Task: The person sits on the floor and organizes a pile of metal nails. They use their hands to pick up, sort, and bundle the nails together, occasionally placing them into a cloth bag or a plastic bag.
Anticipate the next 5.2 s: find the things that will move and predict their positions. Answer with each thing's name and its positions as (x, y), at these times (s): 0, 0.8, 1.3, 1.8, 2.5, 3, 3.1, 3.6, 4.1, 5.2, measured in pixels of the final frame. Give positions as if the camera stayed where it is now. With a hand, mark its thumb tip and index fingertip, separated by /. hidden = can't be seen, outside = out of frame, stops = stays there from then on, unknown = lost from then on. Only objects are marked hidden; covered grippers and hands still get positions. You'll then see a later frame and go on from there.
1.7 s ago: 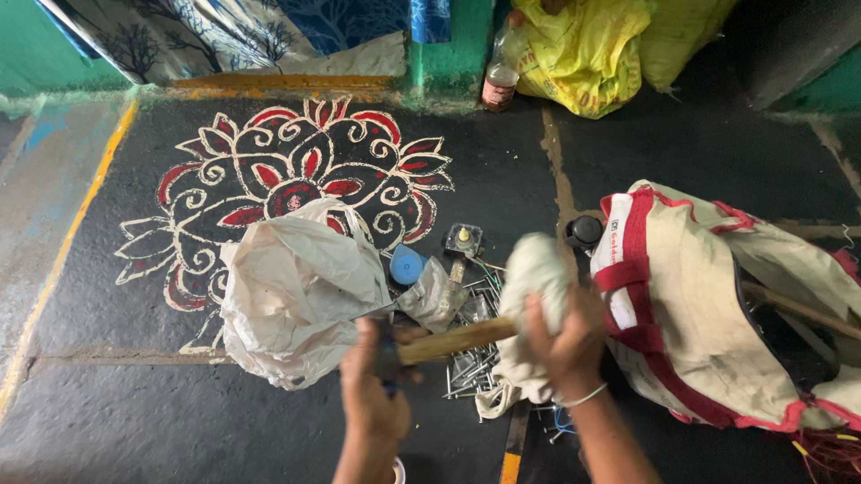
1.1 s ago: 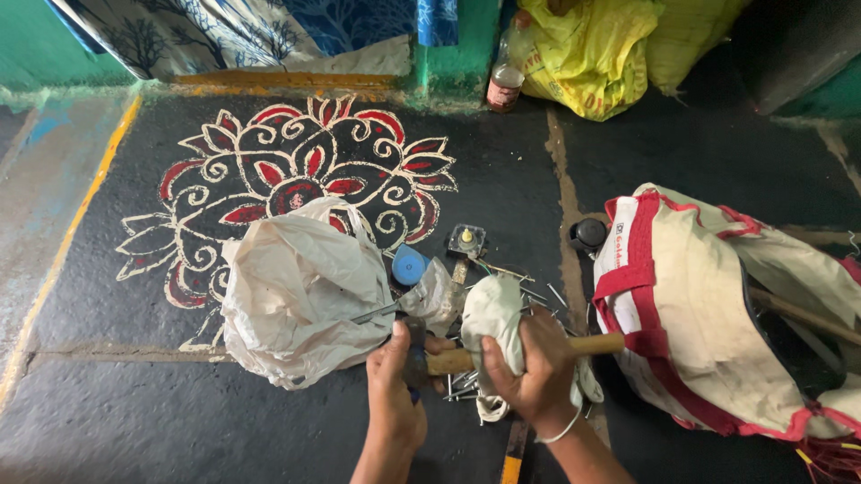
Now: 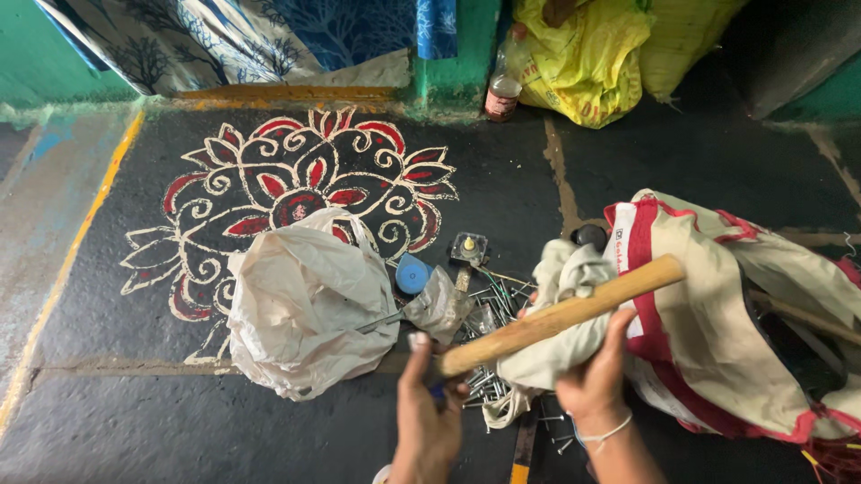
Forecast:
blue-headed hammer with wooden handle: (545, 323) (487, 294) (476, 325) (445, 311) (503, 360) (502, 358) (500, 351) (615, 330) (825, 328) (769, 302)
off-white cloth rag: (558, 323) (547, 340) (451, 366) (486, 426) (509, 437) stops
cream canvas tool bag with red trim: (737, 317) (737, 317) (737, 317) (737, 317) (737, 317) (737, 317) (737, 317) (737, 317) (724, 319) (759, 308)
left hand: (418, 340)/(438, 349) (389, 329)/(429, 322) (374, 340)/(460, 324) (330, 337)/(415, 312) (476, 392)/(495, 325) (464, 365)/(491, 325) (445, 358)/(474, 324) (438, 335)/(458, 308) (739, 279)/(732, 254) (763, 239)/(754, 197)
right hand: (632, 310)/(562, 283) (568, 303)/(568, 293) (444, 408)/(444, 369) (466, 422)/(474, 388) (497, 370)/(503, 339) (503, 357)/(508, 325) (505, 359)/(508, 332) (624, 356)/(654, 334) outside (801, 410)/(786, 406)

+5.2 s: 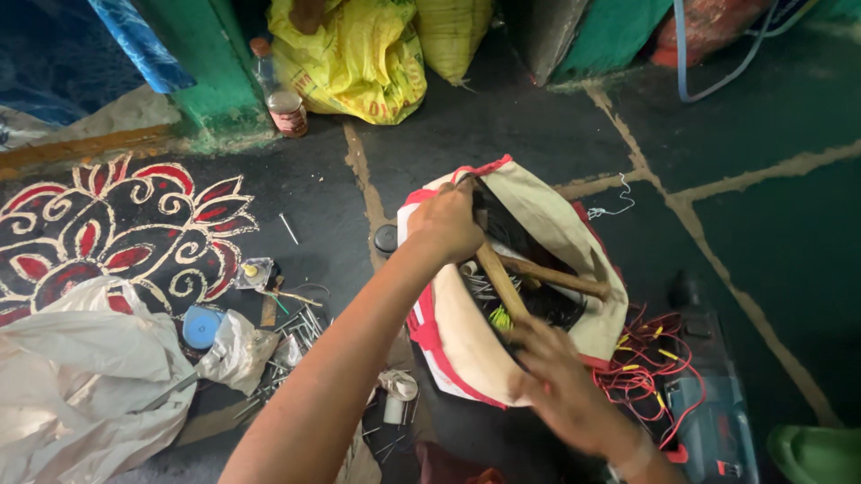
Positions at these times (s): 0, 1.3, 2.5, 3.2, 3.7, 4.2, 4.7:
blue-headed hammer with wooden handle: (500, 280) (464, 316) stops
off-white cloth rag: (361, 454) (361, 454) (341, 438) outside outside stops
roll of clear tape: outside outside outside outside outside (276, 435) (255, 406)
left hand: (478, 223)/(469, 182) (183, 422)/(174, 386) outside outside outside (246, 478)/(229, 434) (156, 432)/(199, 398)
right hand: (514, 387)/(518, 380) (347, 286)/(343, 267) outside/(312, 455) (541, 286)/(549, 283) (411, 365)/(430, 344) (358, 431)/(363, 396) (329, 374)/(332, 366)

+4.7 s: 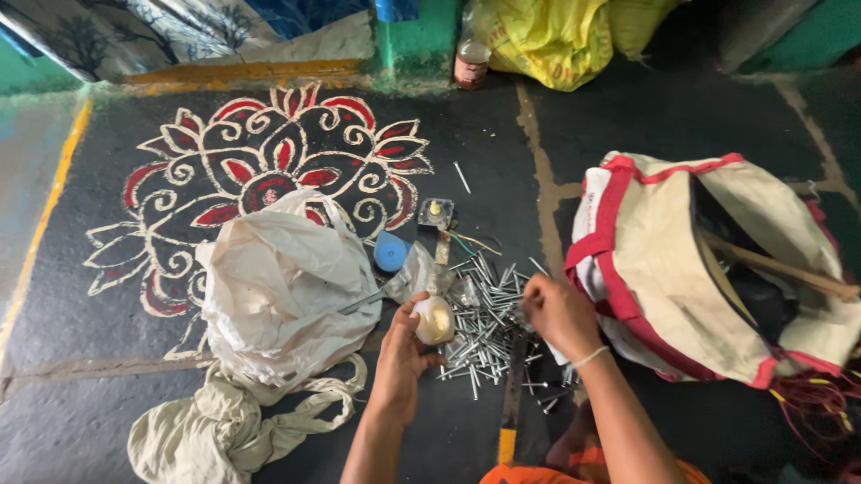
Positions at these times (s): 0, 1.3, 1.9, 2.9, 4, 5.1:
off-white cloth rag: (215, 428) (426, 439) (435, 330) (499, 310) (459, 338) (420, 427)
roll of clear tape: (433, 320) (373, 325) hidden (444, 340) hidden (366, 309)
left hand: (411, 314)/(430, 296) (341, 306)/(374, 302) (409, 320)/(434, 317) (425, 329)/(436, 312) (452, 345)/(452, 349) (364, 306)/(363, 310)
right hand: (525, 304)/(528, 297) (446, 478)/(428, 440) (433, 363)/(447, 318) (517, 287)/(511, 269) (460, 341)/(456, 309) (390, 477)/(369, 458)

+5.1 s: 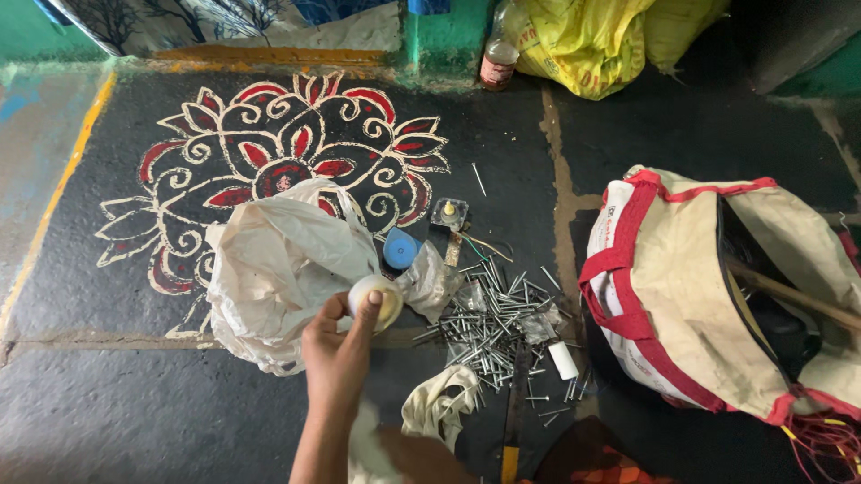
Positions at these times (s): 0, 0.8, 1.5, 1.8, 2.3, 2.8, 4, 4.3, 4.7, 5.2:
off-white cloth rag: (420, 423) (437, 436) (423, 457) (385, 441) (408, 422) (392, 396) (276, 409) stops
roll of clear tape: (375, 301) (835, 283) hidden hidden hidden hidden hidden hidden hidden hidden
white cylindrical capacitor with wires: (562, 360) (562, 360) (567, 353) (578, 327) (501, 351) (409, 379) (783, 299) stops
flat metal blade with orange end: (515, 417) (515, 417) (515, 417) (515, 417) (515, 417) (515, 417) (515, 417) (527, 418) (619, 308) outside
left hand: (374, 298)/(373, 301) (457, 406)/(444, 358) (452, 408)/(437, 365) (348, 376)/(362, 362) (430, 374)/(434, 340) (366, 329)/(401, 337) (393, 375)/(375, 335) (444, 378)/(428, 341) (448, 377)/(435, 333) (444, 382)/(436, 333)
right hand: (386, 471)/(366, 450) (818, 285)/outside (565, 353)/(568, 320) (572, 310)/(574, 301) (448, 374)/(427, 362) (437, 394)/(433, 385) (520, 358)/(538, 347) (515, 390)/(525, 363) (633, 310)/(691, 258) outside

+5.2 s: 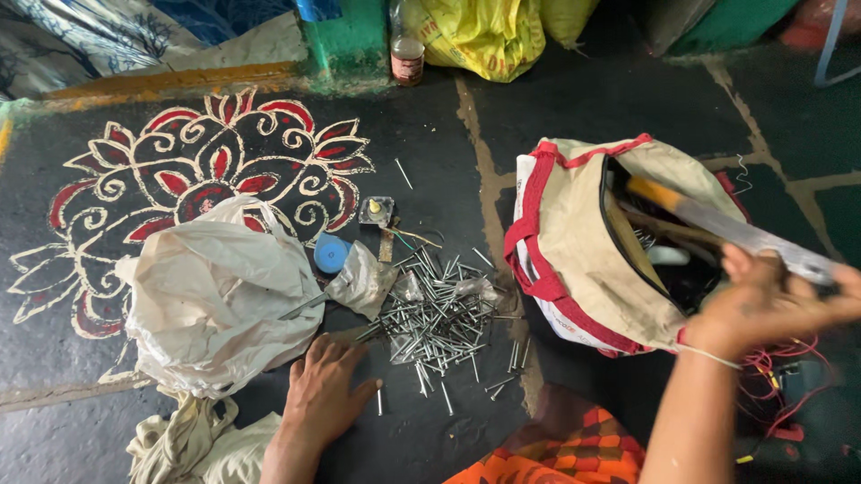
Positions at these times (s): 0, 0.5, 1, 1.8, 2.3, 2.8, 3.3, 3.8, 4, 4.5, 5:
flat metal blade with orange end: (727, 229) (682, 234) (674, 238) (659, 228) (649, 222) (649, 222) hidden hidden hidden hidden hidden
small clear plastic packet: (408, 288) (408, 288) (408, 288) (408, 288) (408, 288) (408, 288) (408, 288) (404, 303) (417, 287) (345, 343) (318, 356)
small clear plastic packet: (405, 350) (405, 350) (405, 350) (405, 350) (405, 350) (405, 350) (405, 350) (405, 350) (405, 350) (405, 350) (401, 329)
left hand: (377, 386)/(365, 340) (379, 382)/(366, 337) (374, 380)/(363, 336) (374, 376)/(362, 330) (371, 375)/(360, 329) (373, 380)/(363, 334) (381, 371)/(368, 329) (382, 373)/(372, 332) (379, 365)/(367, 328) (303, 323)/(331, 318) (282, 324)/(306, 323)
right hand: (775, 258)/(827, 261) (714, 252)/(725, 252) (677, 277)/(676, 254) (660, 233)/(659, 224) (744, 210)/(723, 168) (528, 260)/(529, 250) (428, 289)/(434, 285) (398, 311)/(393, 300) (419, 287)/(414, 279) (384, 318)/(380, 311) (386, 323)/(394, 320)

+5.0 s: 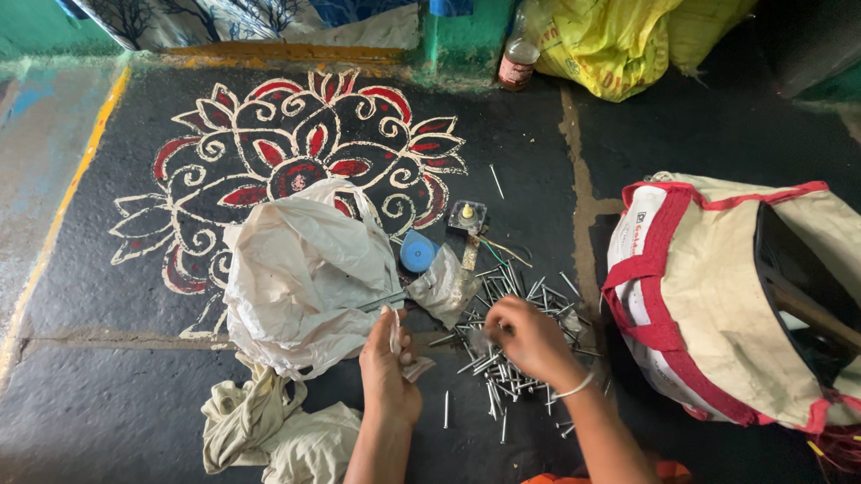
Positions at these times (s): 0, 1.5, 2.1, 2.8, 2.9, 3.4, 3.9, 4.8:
small clear plastic packet: (404, 347) (416, 346) (525, 329) hidden hidden hidden hidden hidden
small clear plastic packet: (487, 336) (420, 357) (522, 336) hidden hidden hidden hidden hidden
small clear plastic packet: (570, 324) (564, 312) (533, 318) hidden hidden hidden hidden hidden
pile of metal nails: (511, 350) (511, 350) (511, 350) (511, 350) (511, 350) (533, 312) (537, 301) (532, 300)
left hand: (385, 312)/(403, 314) (401, 313)/(417, 328) (483, 344)/(488, 323) outside (543, 440)/(538, 436) (549, 400)/(547, 350) (519, 373)/(522, 331) (465, 328)/(451, 291)
right hand: (484, 330)/(492, 328) (570, 313)/(578, 313) (528, 325)/(528, 305) (661, 338)/(657, 331) (587, 372)/(597, 346) (549, 375)/(570, 334) (590, 415)/(594, 412) (498, 367)/(498, 362)

